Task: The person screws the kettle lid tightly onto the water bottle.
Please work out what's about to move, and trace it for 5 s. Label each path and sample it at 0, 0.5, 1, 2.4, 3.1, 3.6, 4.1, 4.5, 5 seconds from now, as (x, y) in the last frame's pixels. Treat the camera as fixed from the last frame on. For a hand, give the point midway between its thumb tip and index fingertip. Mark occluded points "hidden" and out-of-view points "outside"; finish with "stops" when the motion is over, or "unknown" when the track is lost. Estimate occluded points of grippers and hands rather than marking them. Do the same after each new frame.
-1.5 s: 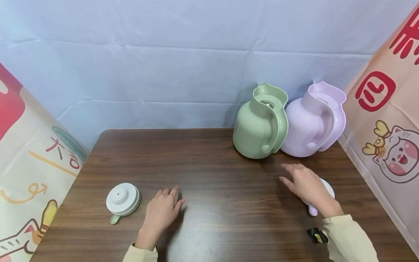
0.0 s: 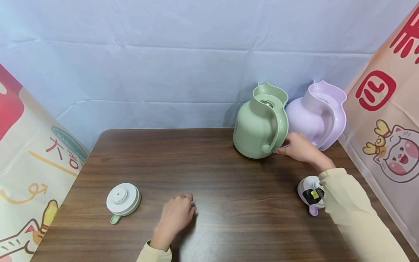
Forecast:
green thermal kettle: (259, 125) (259, 125) (259, 125) (258, 126) (255, 130) (249, 135) (243, 142) (238, 147) (231, 154)
left hand: (198, 206) (200, 207) (188, 200) (187, 192) (197, 180) (202, 175) (206, 173) stops
right hand: (279, 148) (277, 147) (276, 148) (276, 152) (272, 158) (265, 165) (257, 173) (251, 180) (242, 190)

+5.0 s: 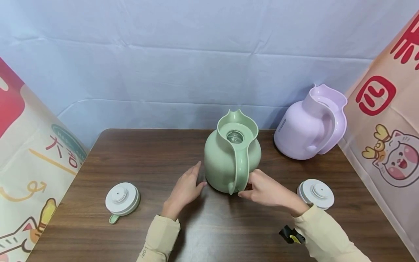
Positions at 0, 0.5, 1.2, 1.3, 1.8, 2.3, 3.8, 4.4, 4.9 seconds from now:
left hand: (208, 171) (206, 171) (205, 170) (205, 170) (206, 170) (195, 173) (140, 190) (136, 192) (135, 192)
right hand: (242, 192) (237, 199) (233, 200) stops

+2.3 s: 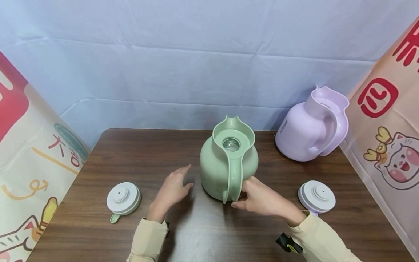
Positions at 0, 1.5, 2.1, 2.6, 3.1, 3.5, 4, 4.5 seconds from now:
green and white kettle lid: (124, 199) (124, 199) (126, 198) (127, 198) (133, 196) (138, 190) (143, 180) (150, 171)
left hand: (196, 173) (141, 189) (137, 192) (136, 192) (141, 190) (145, 185) (149, 176) (155, 167)

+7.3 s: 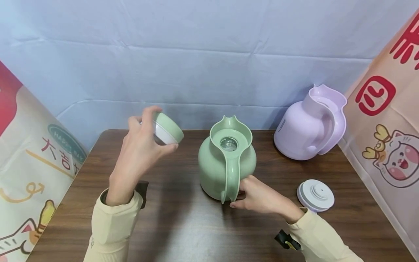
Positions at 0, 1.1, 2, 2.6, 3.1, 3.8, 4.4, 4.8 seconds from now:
green and white kettle lid: (166, 130) (195, 117) (216, 114) (232, 120) (236, 125) (236, 129) (236, 131) (236, 133)
left hand: (173, 129) (200, 114) (219, 111) (236, 117) (238, 122) (237, 127) (237, 132) (237, 135)

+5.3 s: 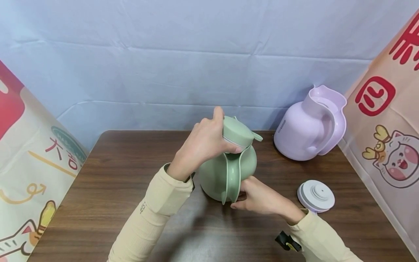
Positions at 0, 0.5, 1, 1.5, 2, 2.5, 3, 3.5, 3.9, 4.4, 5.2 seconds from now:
left hand: (236, 137) (234, 139) (238, 129) (238, 132) stops

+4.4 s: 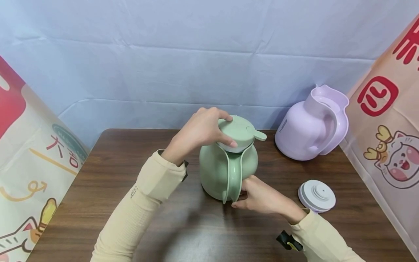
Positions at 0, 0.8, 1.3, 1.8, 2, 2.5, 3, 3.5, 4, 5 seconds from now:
left hand: (239, 132) (237, 132) (236, 133) (235, 133) (234, 133) (222, 138) (218, 126) (218, 122) (220, 117) (214, 121)

